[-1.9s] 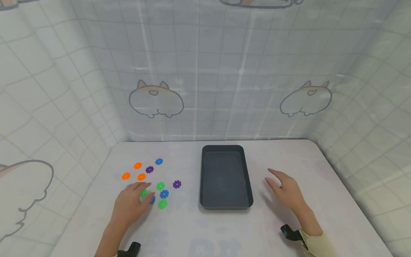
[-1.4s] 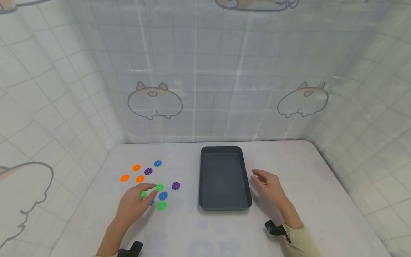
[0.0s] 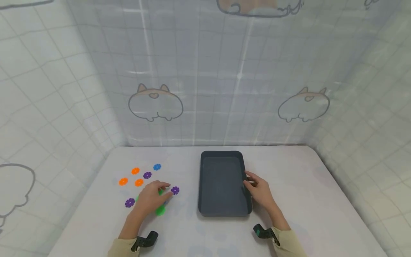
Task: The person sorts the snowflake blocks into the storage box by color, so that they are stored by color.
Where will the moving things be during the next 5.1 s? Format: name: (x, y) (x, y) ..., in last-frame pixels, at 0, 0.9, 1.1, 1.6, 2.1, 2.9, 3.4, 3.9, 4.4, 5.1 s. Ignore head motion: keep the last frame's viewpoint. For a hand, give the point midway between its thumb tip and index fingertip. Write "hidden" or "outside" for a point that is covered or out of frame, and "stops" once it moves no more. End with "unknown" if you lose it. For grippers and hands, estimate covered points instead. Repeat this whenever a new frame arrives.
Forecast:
purple snowflake block: (175, 191) (176, 191) (177, 190) (177, 188) (189, 178) (216, 163) (228, 157) (232, 158) (235, 159) (236, 160)
left hand: (165, 192) (170, 195) (171, 193) (171, 191) (183, 178) (209, 162) (221, 157) (225, 159) (228, 159) (229, 159)

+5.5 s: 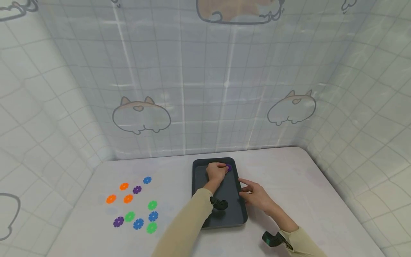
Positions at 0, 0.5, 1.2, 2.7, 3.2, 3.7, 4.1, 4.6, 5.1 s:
left hand: (222, 167) (223, 167) (223, 167) (222, 167) (223, 164) (203, 161) (163, 175) (110, 209) (99, 221)

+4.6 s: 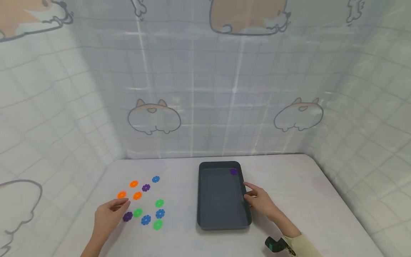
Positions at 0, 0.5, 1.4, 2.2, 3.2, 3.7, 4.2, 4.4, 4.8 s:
purple snowflake block: (127, 216) (127, 216) (128, 214) (184, 181) (220, 167) (225, 167) stops
left hand: (121, 203) (110, 214) (122, 217) (176, 181) (213, 166) (218, 165) (216, 169) stops

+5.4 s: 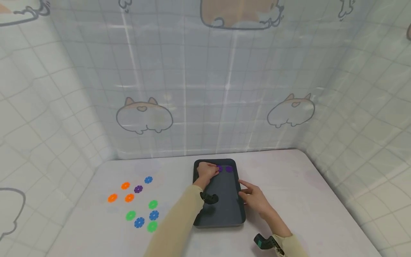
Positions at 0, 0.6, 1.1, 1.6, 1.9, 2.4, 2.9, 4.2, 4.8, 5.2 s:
left hand: (213, 169) (213, 169) (214, 169) (215, 169) (214, 169) (215, 169) (215, 169) (192, 170) (151, 182) (130, 190)

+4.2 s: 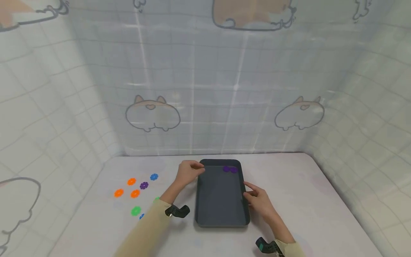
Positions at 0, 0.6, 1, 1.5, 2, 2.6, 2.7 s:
left hand: (198, 169) (157, 180) (136, 186) (132, 187) (135, 189) (137, 186) (139, 183)

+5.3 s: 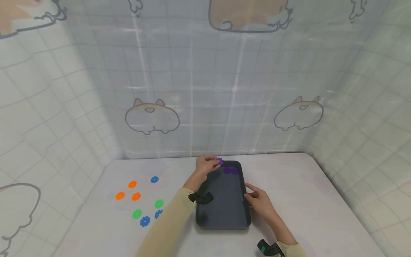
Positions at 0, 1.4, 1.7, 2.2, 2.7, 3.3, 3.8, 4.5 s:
left hand: (213, 160) (214, 169) stops

